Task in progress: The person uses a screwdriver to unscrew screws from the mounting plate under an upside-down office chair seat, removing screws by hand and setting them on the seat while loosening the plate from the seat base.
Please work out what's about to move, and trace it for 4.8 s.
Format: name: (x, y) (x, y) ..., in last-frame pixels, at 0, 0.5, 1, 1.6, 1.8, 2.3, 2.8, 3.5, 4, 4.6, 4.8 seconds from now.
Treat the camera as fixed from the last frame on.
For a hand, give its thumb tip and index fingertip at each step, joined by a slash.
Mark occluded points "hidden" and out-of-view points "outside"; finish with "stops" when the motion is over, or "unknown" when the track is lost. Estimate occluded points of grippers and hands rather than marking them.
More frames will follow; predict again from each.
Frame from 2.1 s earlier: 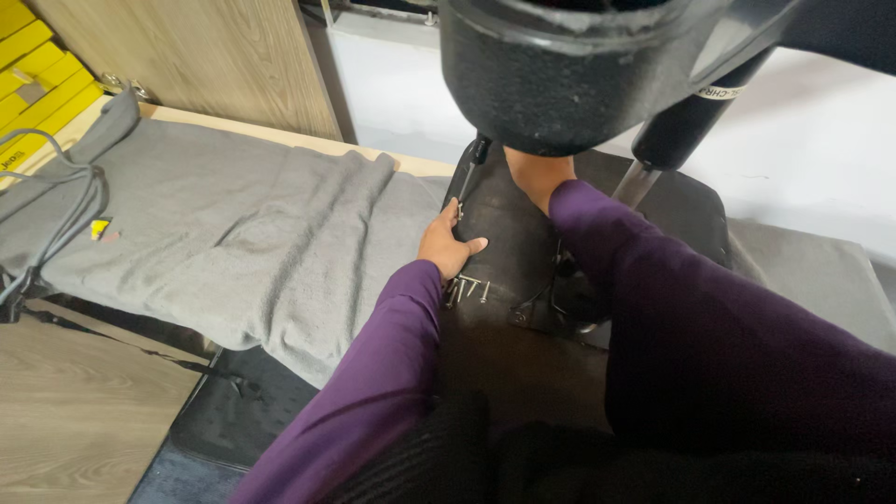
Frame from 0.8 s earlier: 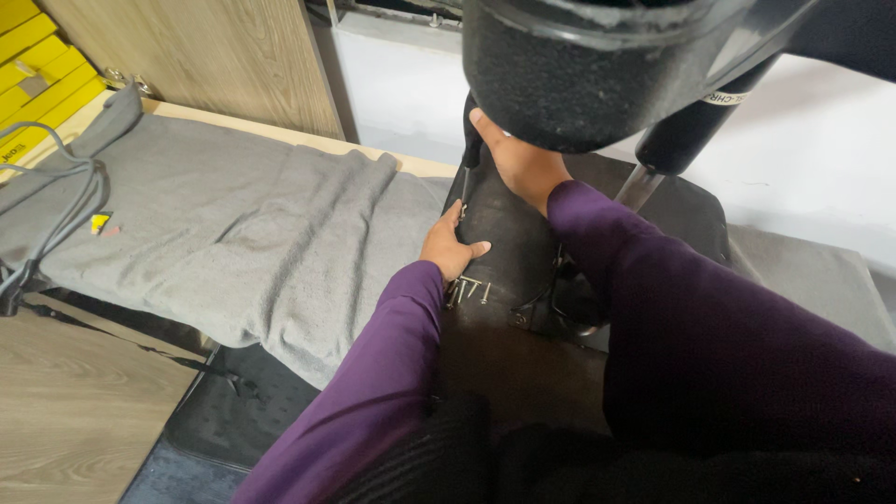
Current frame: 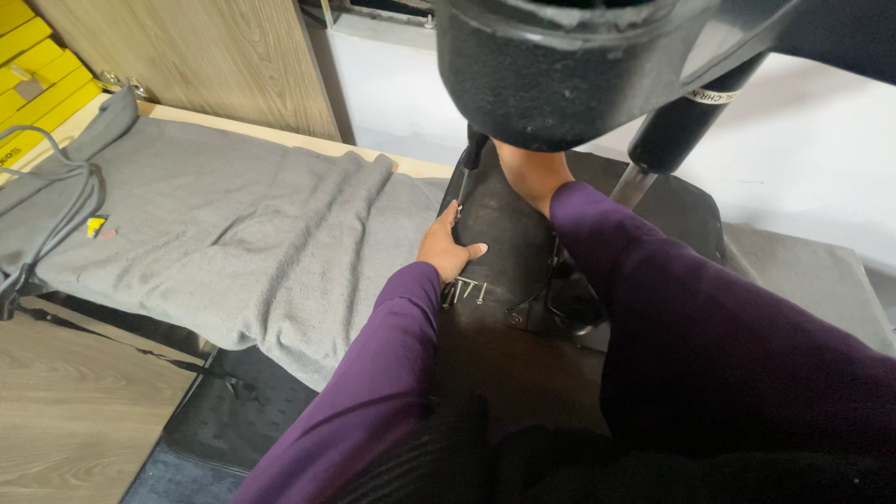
right hand: (490, 129)/(484, 128) (494, 141)/(489, 140) (486, 135)/(483, 131) (481, 121)/(488, 93) (483, 114)/(484, 89) (474, 117)/(476, 91) (477, 115)/(477, 86) (465, 110)/(473, 87) (468, 110)/(471, 92) (469, 110)/(471, 88) (475, 108)/(472, 86)

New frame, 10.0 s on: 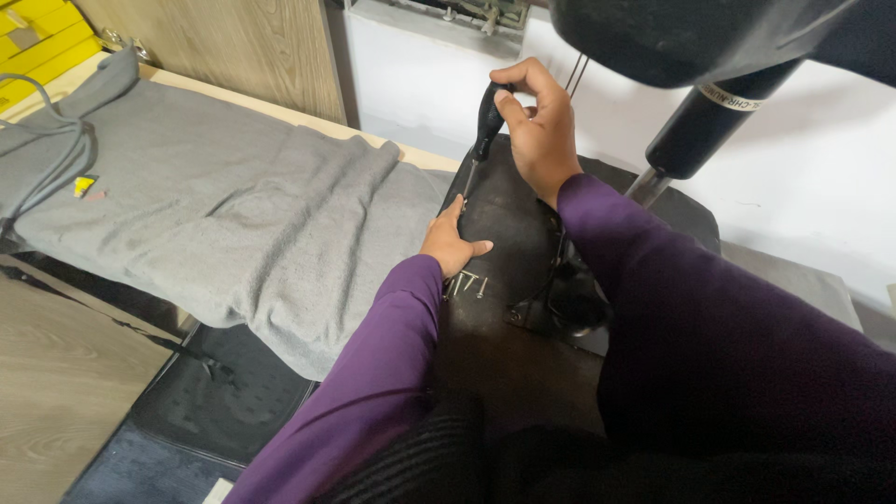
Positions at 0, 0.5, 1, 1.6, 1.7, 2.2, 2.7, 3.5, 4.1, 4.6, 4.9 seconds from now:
black-handled screwdriver: (483, 141) (484, 143) (483, 145) (485, 144) (484, 142) (481, 146) (479, 153) (471, 161) (472, 159) (472, 162) (469, 166)
right hand: (498, 96)/(494, 83) (493, 100)/(496, 85) (486, 105)/(498, 92) (494, 104)/(500, 87) (498, 103)/(497, 82) (487, 115)/(493, 92) (493, 120)/(494, 119) (498, 129)/(493, 132) (496, 128)/(492, 132) (494, 129)/(491, 130) (498, 136)/(491, 137)

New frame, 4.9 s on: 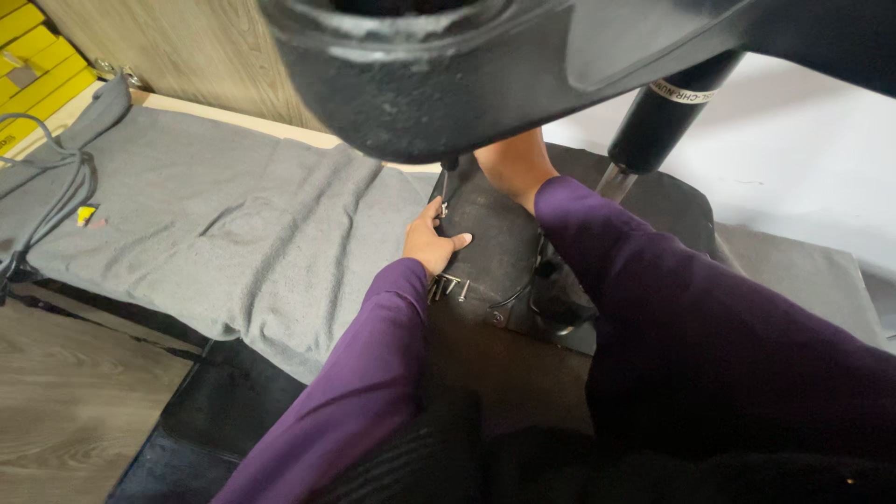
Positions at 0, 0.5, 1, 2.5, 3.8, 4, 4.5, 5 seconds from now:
black-handled screwdriver: (449, 165) (445, 168) (469, 177) hidden (439, 155) (440, 154) (446, 157) (448, 153)
left hand: (468, 239)/(440, 196) (469, 222)/(439, 199) (469, 218)/(441, 202) (458, 235)/(439, 213) (466, 244)/(439, 198) stops
right hand: (475, 132)/(469, 133) (459, 147)/(459, 140) (462, 154)/(462, 153) (495, 151)/(490, 144) (438, 116)/(445, 98) (441, 114)/(443, 98) (455, 119)/(448, 96) (455, 115)/(454, 94)

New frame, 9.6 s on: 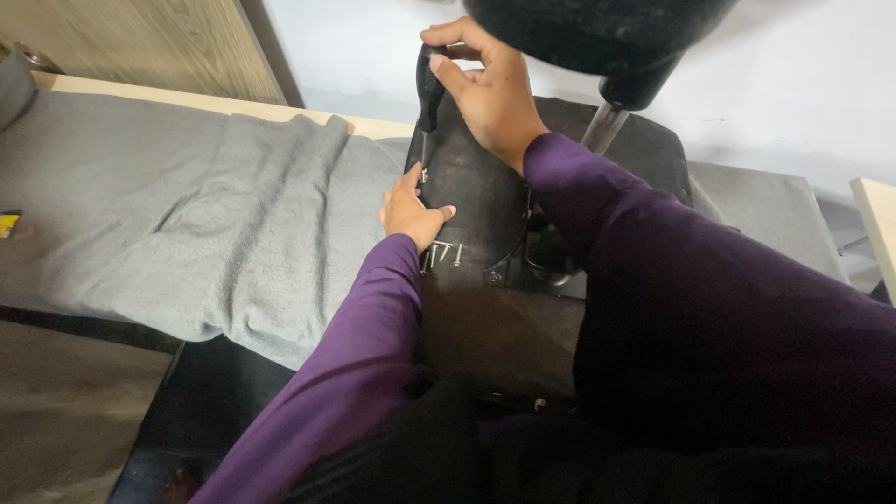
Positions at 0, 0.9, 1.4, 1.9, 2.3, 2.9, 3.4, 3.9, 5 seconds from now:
right hand: (431, 64)/(423, 42) (421, 74)/(423, 56) (433, 64)/(429, 41) (444, 67)/(438, 60) (425, 82)/(423, 67) (423, 78)/(417, 60) (432, 74)/(422, 51) (435, 71)/(432, 52) (418, 71)/(421, 60)

